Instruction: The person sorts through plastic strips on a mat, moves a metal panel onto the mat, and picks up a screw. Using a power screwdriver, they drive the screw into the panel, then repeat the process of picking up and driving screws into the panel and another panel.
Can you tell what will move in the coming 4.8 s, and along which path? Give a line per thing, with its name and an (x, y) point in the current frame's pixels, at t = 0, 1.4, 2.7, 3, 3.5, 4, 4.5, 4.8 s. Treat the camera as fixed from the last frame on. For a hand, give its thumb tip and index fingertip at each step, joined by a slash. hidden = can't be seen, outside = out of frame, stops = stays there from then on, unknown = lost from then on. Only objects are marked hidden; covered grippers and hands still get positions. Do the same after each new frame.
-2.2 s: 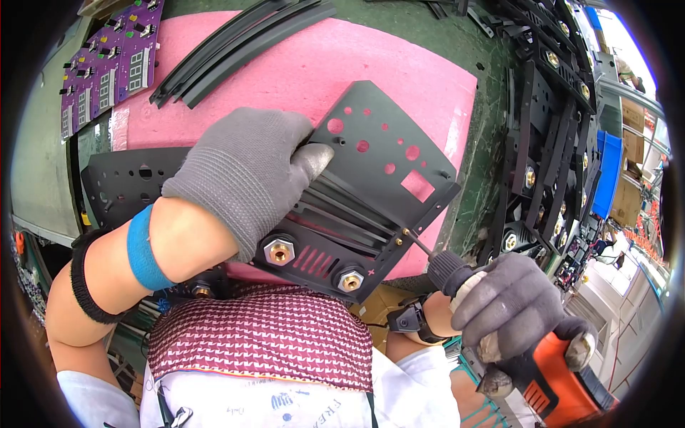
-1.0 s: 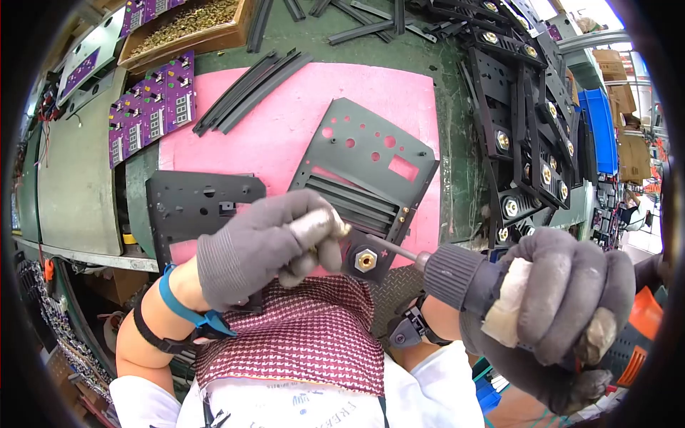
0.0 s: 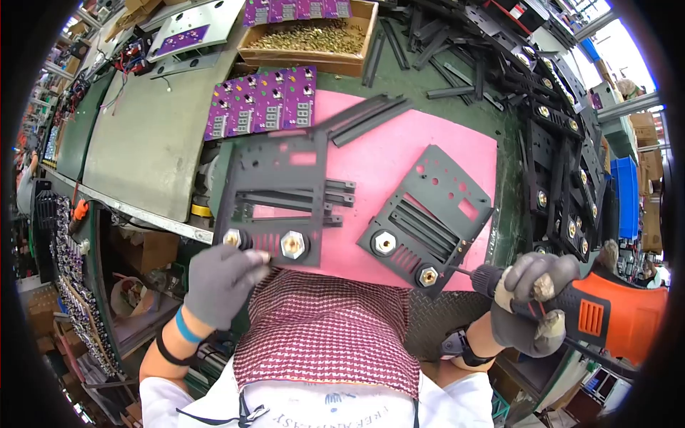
orange and black power screwdriver: (565, 305) (559, 299) (546, 277) (541, 272) (535, 265) (549, 278) (543, 282) (545, 283)
black metal panel with two terminals: (428, 219) (428, 219) (426, 228) (429, 227) (432, 230) (439, 218) (450, 210) (450, 210)
second black metal panel with two terminals: (276, 198) (280, 180) stops
small brass screw: hidden (421, 260) (472, 255) (468, 254) (463, 253) (470, 248) stops
left hand: (266, 273)/(263, 258) (444, 219)/(451, 249) (395, 291)/(407, 279) (396, 292)/(410, 280) (393, 290)/(401, 284) (408, 287)/(415, 275) (429, 228)/(439, 229) (422, 212)/(429, 237)
right hand: (544, 333)/(551, 292) (570, 325)/(585, 297) (542, 316)/(564, 270) (538, 318)/(563, 269) (532, 309)/(560, 251) (535, 303)/(543, 287) (547, 320)/(567, 284) (563, 311)/(572, 284)

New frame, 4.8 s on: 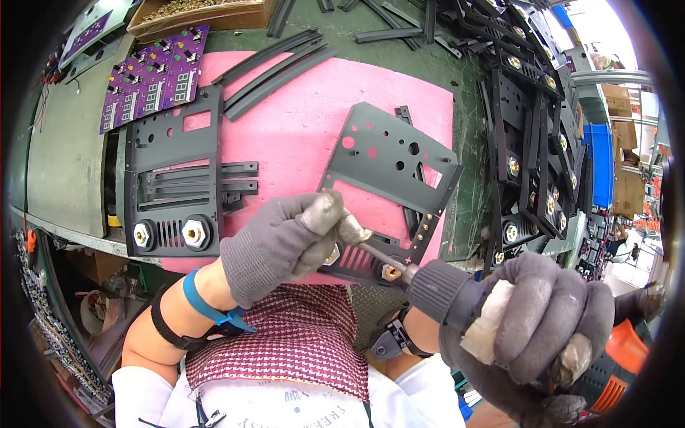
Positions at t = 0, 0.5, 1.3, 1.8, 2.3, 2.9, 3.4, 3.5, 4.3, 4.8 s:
orange and black power screwdriver: (530, 337) (540, 335) (547, 339) (521, 310) (503, 294) (507, 273) (493, 283) (492, 282) (495, 307) (461, 386)
black metal panel with two terminals: (385, 195) (385, 195) (385, 195) (361, 195) (354, 200) (359, 198) (356, 198) (356, 199) (361, 195) (333, 194)
small brass screw: hidden (357, 238) (388, 249) (413, 248) (396, 249) (392, 245) (386, 243) (381, 244) (375, 247) hidden
left hand: (337, 206)/(355, 235) (351, 213)/(364, 232) (345, 277)/(342, 258) (303, 288)/(316, 270) (288, 289)/(305, 271) (336, 239)/(339, 232) (337, 238)/(334, 233) (336, 240)/(333, 234) (346, 238)/(344, 229) (204, 244)/(247, 224)
right hand: (547, 396)/(568, 338) (540, 408)/(574, 357) (550, 396)/(578, 346) (532, 343)/(535, 310) (500, 342)/(504, 293) (507, 329)/(511, 280) (488, 332)/(509, 266) (477, 344)/(516, 261) (490, 365)/(475, 345) outside/(467, 399)

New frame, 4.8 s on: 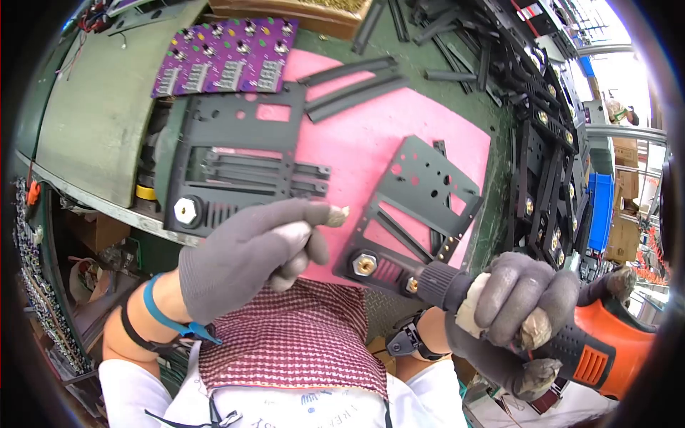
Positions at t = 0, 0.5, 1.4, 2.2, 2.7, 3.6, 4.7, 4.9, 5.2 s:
orange and black power screwdriver: (535, 326) outside (548, 292) (480, 162) (417, 139) (351, 81) (402, 305) (409, 329) (383, 365)
second black metal panel with two terminals: (236, 166) (236, 166) (235, 166) (274, 174) (268, 177) (270, 185) (235, 164) stops
small brass screw: hidden (258, 228) (289, 190) (317, 160) (307, 164) (287, 158) (294, 171) stops
small brass screw: hidden hidden hidden hidden hidden hidden (242, 189) (251, 200) (237, 199)
left hand: (302, 235)/(334, 222) (180, 188)/(216, 223) (214, 263)/(206, 228) (247, 259)/(243, 243) (238, 265)/(234, 247) (290, 175)/(299, 135) (226, 185)/(261, 198) (229, 189)/(260, 196) (222, 174)/(261, 201)

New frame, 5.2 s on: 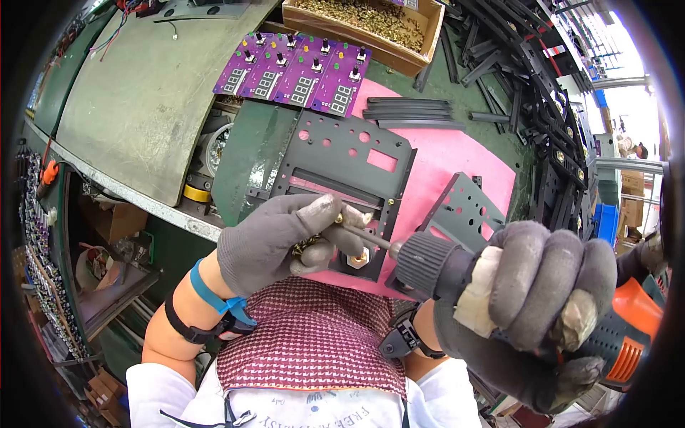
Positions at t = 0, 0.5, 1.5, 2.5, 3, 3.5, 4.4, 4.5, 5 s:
orange and black power screwdriver: (535, 305) (533, 314) (524, 237) (479, 211) (465, 232) (486, 240) (469, 308) (473, 310) (482, 300)
second black metal panel with two terminals: (340, 187) (340, 187) (345, 200) (337, 197) (337, 200) (337, 200) (321, 184) stops
small brass screw: (339, 219) (352, 215) (397, 201) (378, 206) (364, 214) stops
left hand: (332, 197)/(357, 222) (334, 207)/(359, 244) (317, 288)/(318, 272) (306, 281)/(308, 269) (300, 281)/(305, 273) (305, 286)/(307, 273) (291, 200)/(310, 231) (293, 195)/(310, 228) (305, 212)/(319, 244)
right hand: (569, 384)/(580, 305) (562, 379)/(573, 313) (550, 276)/(536, 220) (495, 237)/(478, 203) (436, 272)/(465, 233) (488, 276)/(500, 232) (470, 395)/(526, 316) (469, 403)/(528, 327) (495, 372)/(546, 301)

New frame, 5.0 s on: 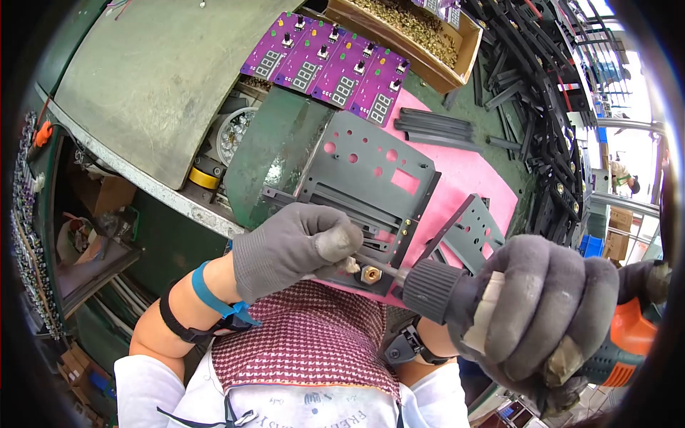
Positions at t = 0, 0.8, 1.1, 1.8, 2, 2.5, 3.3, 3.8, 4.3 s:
orange and black power screwdriver: (535, 321) (521, 286) (502, 264) (475, 270) (475, 271) (495, 244) (475, 285) (483, 289) (478, 286)
second black metal panel with two terminals: (366, 195) (327, 198) (332, 197) (325, 200) (325, 200) (346, 202) stops
left hand: (358, 225)/(352, 254) (280, 282)/(283, 266) (286, 284)/(286, 267) (281, 286)/(284, 269) (287, 283)/(284, 261) (313, 172)/(297, 168) (306, 168)/(282, 173) stops
right hand: (547, 371)/(576, 322) (524, 341)/(532, 285) (511, 312)/(505, 264) (441, 320)/(461, 274) (443, 336)/(458, 284) (479, 303)/(527, 197) (472, 332)/(478, 304) (458, 332)/(478, 304) (450, 335)/(472, 304)

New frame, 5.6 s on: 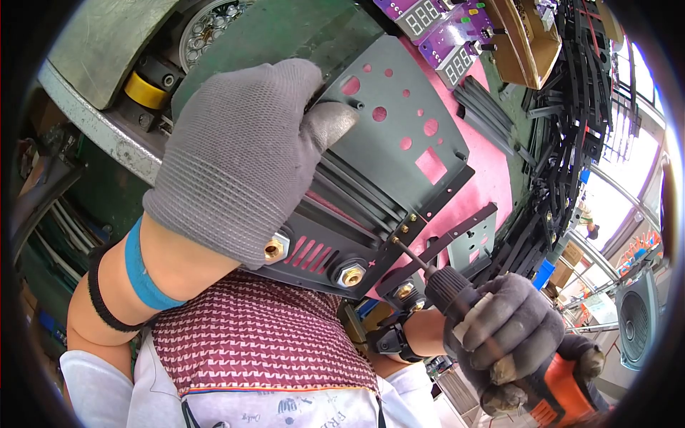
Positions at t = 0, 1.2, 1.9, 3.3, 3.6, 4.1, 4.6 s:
orange and black power screwdriver: (516, 355) (538, 366) (555, 406) (521, 355) (510, 375) (539, 392) (548, 418)
second black metal panel with two terminals: (362, 177) (359, 172) (359, 172) (360, 178) (360, 181) (409, 209) (409, 209)
small brass screw: hidden hidden (410, 270) (440, 286) (432, 290) hidden hidden
left hand: (348, 114)/(300, 104) (276, 27)/(293, 39) (436, 248)/(401, 275) (285, 285)/(292, 280) (285, 292)/(296, 279) (382, 243)/(401, 230) (420, 266)/(384, 277)
right hand: (473, 402)/(536, 369) (521, 407)/(542, 374) outside/(561, 412) (517, 383)/(520, 344) (473, 410)/(572, 363) outside/(552, 405) outside/(559, 427)

